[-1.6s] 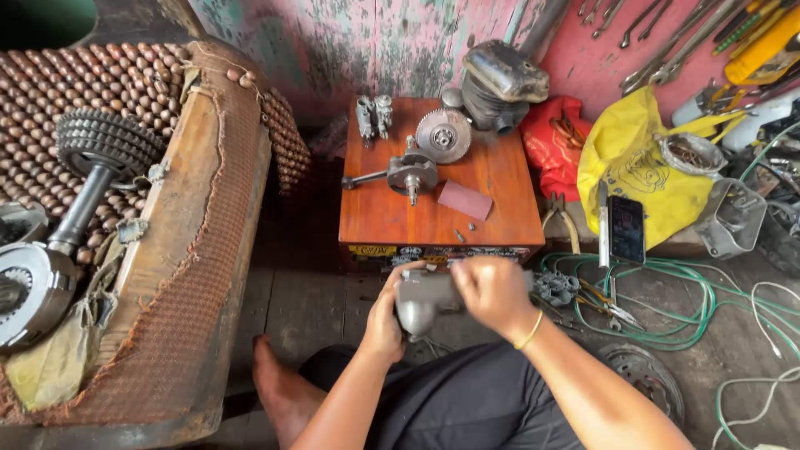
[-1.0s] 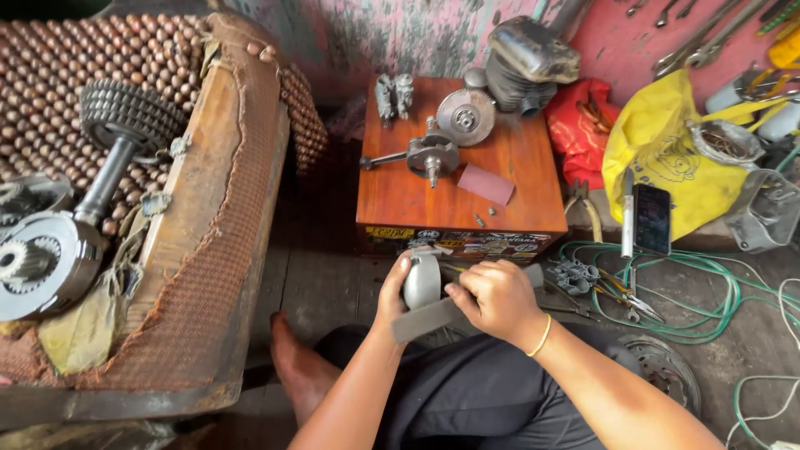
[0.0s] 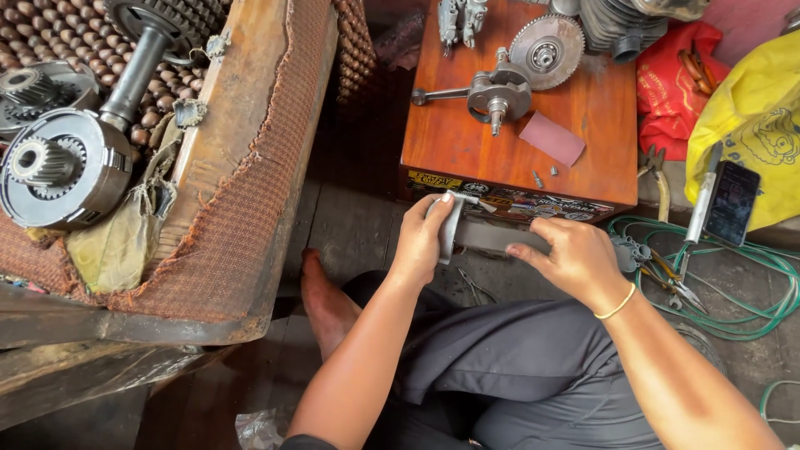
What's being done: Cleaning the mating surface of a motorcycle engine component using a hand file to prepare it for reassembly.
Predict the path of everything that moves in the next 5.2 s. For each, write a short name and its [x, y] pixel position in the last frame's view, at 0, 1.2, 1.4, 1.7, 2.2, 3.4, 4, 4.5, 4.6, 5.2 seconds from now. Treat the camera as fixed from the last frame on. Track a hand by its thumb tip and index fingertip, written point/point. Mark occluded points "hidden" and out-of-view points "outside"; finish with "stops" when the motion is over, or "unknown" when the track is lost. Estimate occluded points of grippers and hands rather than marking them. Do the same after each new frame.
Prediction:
small gray metal engine component with perforated gear: [449, 226] [437, 220] [436, 222] [436, 227] [433, 216] [423, 222] [438, 232] [421, 212] stops
flat gray-handled wire brush: [510, 241] [479, 235] [474, 232] [473, 236] [502, 205] [504, 247] [481, 248] [516, 223] [472, 230] [466, 237]
left hand: [454, 196]/[463, 203] [409, 191]/[428, 197] [409, 195]/[426, 199] [408, 197]/[424, 201] [392, 192]/[413, 190] [410, 190]/[421, 194] [455, 206]/[445, 212] [404, 183]/[422, 192] [402, 186]/[423, 191] [396, 190]/[414, 194]
right hand: [512, 246]/[539, 240] [489, 253]/[501, 250] [482, 249]/[497, 249] [482, 253]/[499, 258] [506, 219]/[516, 224] [515, 274]/[522, 242] [494, 271]/[475, 244] [514, 253]/[517, 200] [479, 263]/[477, 216] [482, 273]/[468, 239]

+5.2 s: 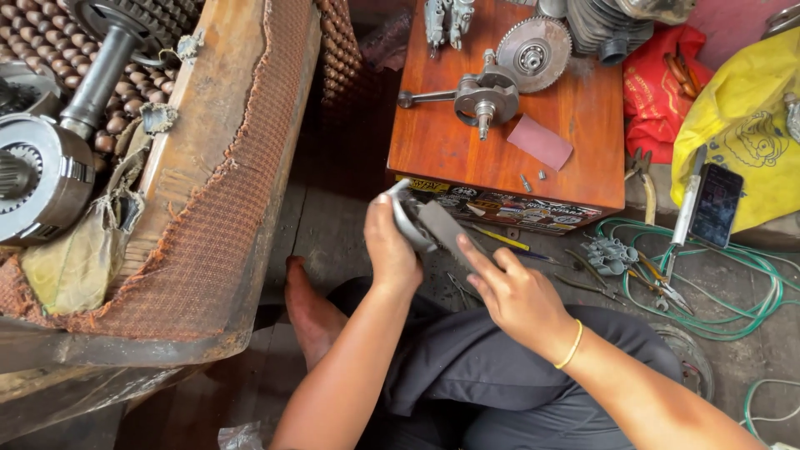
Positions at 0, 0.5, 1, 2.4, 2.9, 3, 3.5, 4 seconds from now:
small gray metal engine component with perforated gear: [409, 217] [390, 207] [406, 220] [449, 246] [448, 259] [461, 249] [468, 245] [447, 265]
flat gray-handled wire brush: [455, 240] [452, 233] [500, 219] [477, 262] [514, 229] [478, 261] [475, 265] [494, 247]
left hand: [383, 192]/[402, 196] [357, 179]/[378, 187] [370, 191]/[406, 174] [432, 220]/[465, 228] [437, 217]/[457, 230] [452, 225]/[467, 240] [462, 224]/[471, 243] [446, 226]/[473, 242]
right hand: [472, 277]/[458, 242] [473, 273]/[454, 239] [501, 246]/[505, 197] [483, 241]/[497, 177] [535, 213]/[568, 148] [479, 245]/[497, 177] [482, 245]/[484, 177] [511, 215]/[518, 154]

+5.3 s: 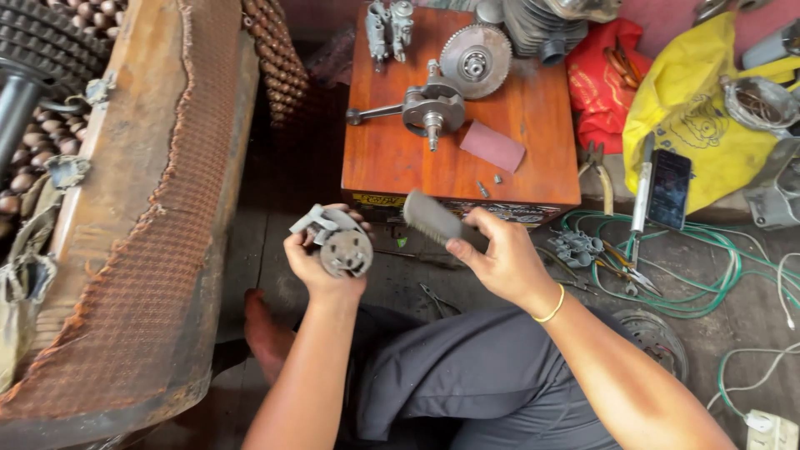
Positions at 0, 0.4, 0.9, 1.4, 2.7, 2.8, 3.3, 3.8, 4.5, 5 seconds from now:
small gray metal engine component with perforated gear: [338, 244] [401, 245] [405, 244] [391, 255] [416, 233] [417, 237] [408, 237] [395, 240] stops
flat gray-handled wire brush: [451, 229] [469, 230] [435, 254] [441, 252] [431, 264] [432, 265] [446, 256] [438, 262] [440, 290] [446, 279]
left hand: [295, 226]/[337, 206] [372, 223]/[393, 212] [386, 228]/[406, 216] [370, 234]/[395, 215] [402, 211]/[416, 216] [408, 214]/[419, 222] [396, 211]/[409, 213] [373, 210]/[392, 203] [358, 218]/[396, 207] [363, 224]/[382, 204]
right hand: [449, 244]/[465, 235] [472, 242]/[464, 206] [431, 254]/[441, 182] [442, 261]/[458, 186] [443, 256]/[442, 185] [438, 262]/[436, 184] [456, 249]/[468, 168] [439, 264]/[445, 176] [429, 355]/[425, 202] [412, 276]/[424, 212]

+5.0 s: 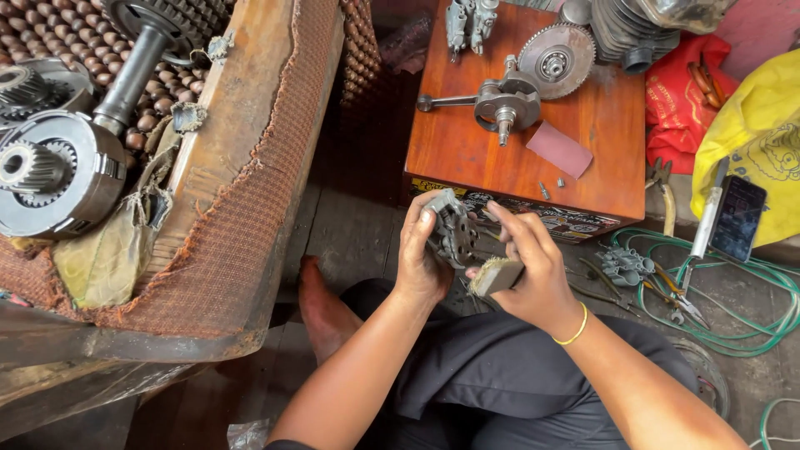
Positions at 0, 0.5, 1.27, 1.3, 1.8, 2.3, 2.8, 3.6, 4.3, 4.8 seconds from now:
small gray metal engine component with perforated gear: [451, 229] [456, 234] [452, 241] [452, 243] [473, 246] [477, 258] [483, 275] [479, 256] [475, 245] [464, 219]
flat gray-handled wire brush: [500, 274] [496, 259] [524, 237] [527, 240] [477, 284] [534, 247] [560, 224] [595, 226] [598, 199] [519, 226]
left hand: [423, 210]/[441, 194] [467, 234]/[461, 205] [419, 212]/[461, 204] [416, 212]/[462, 206] [458, 226]/[489, 236] [485, 237]/[496, 231] [483, 237]/[499, 250] [484, 265]/[502, 236] [453, 219]/[483, 208] [438, 202]/[458, 197]
right hand: [465, 267]/[489, 206] [465, 280]/[484, 228] [550, 247]/[512, 240] [570, 239]/[520, 243] [472, 284]/[505, 186] [534, 243]/[585, 147] [562, 217]/[611, 142] [620, 208]/[580, 168] [563, 218]/[563, 207] [481, 249]/[522, 227]

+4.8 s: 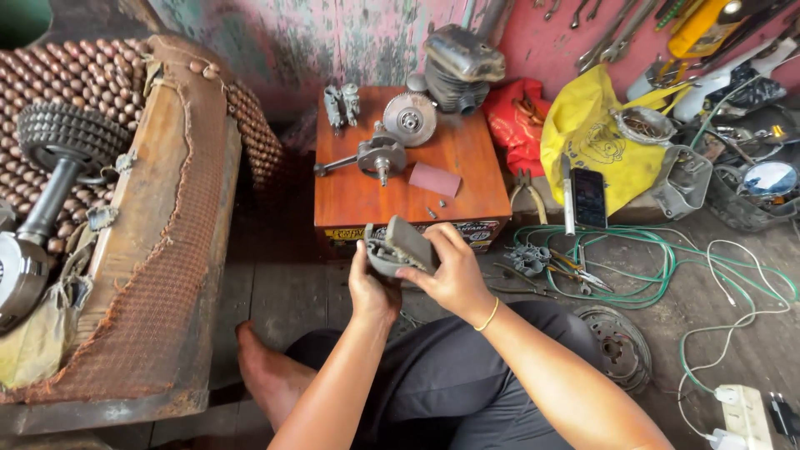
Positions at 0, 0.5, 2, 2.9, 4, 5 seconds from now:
small gray metal engine component with perforated gear: [386, 255] [386, 269] [398, 275] [391, 263] [419, 250] [422, 252]
flat gray-handled wire brush: [416, 247] [421, 247] [451, 233] [452, 232] [456, 244] [456, 245]
left hand: [357, 247]/[377, 238] [351, 253]/[387, 238] [382, 255]/[406, 263] [387, 262]/[398, 244] [426, 273]/[393, 230] [425, 281]/[403, 236]
right hand: [391, 275]/[420, 247] [394, 275]/[415, 243] [459, 225]/[465, 226] [454, 229]/[455, 234] [427, 258]/[423, 233] [430, 256]/[428, 239]

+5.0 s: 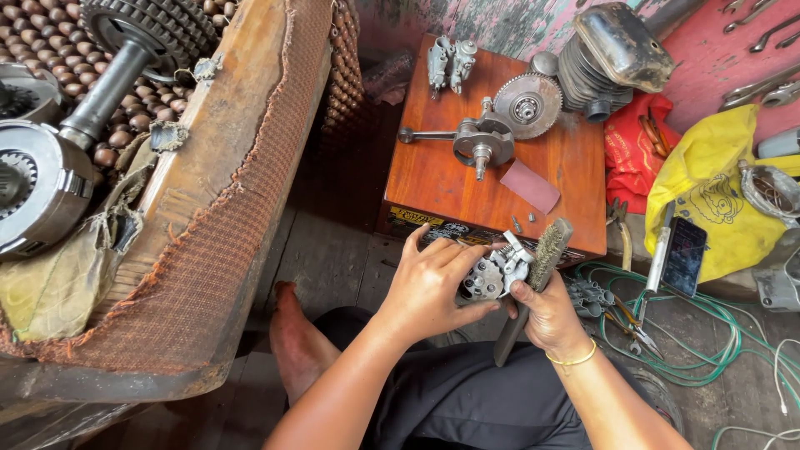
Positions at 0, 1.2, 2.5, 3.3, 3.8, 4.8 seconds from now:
small gray metal engine component with perforated gear: [498, 271] [450, 275] [452, 280] [464, 279] [458, 275] [429, 268]
flat gray-handled wire brush: [538, 275] [502, 272] [538, 251] [498, 266] [495, 262] [508, 257]
left hand: [492, 305]/[484, 249] [450, 244]/[460, 237] [448, 253]/[462, 244] [470, 291]/[472, 262] [467, 289]/[472, 247] [426, 233]/[429, 236]
right hand: [506, 279]/[503, 256] [495, 290]/[504, 252] [518, 260]/[544, 237] [480, 278]/[485, 249] [483, 276]/[487, 247] [509, 250]/[501, 242]

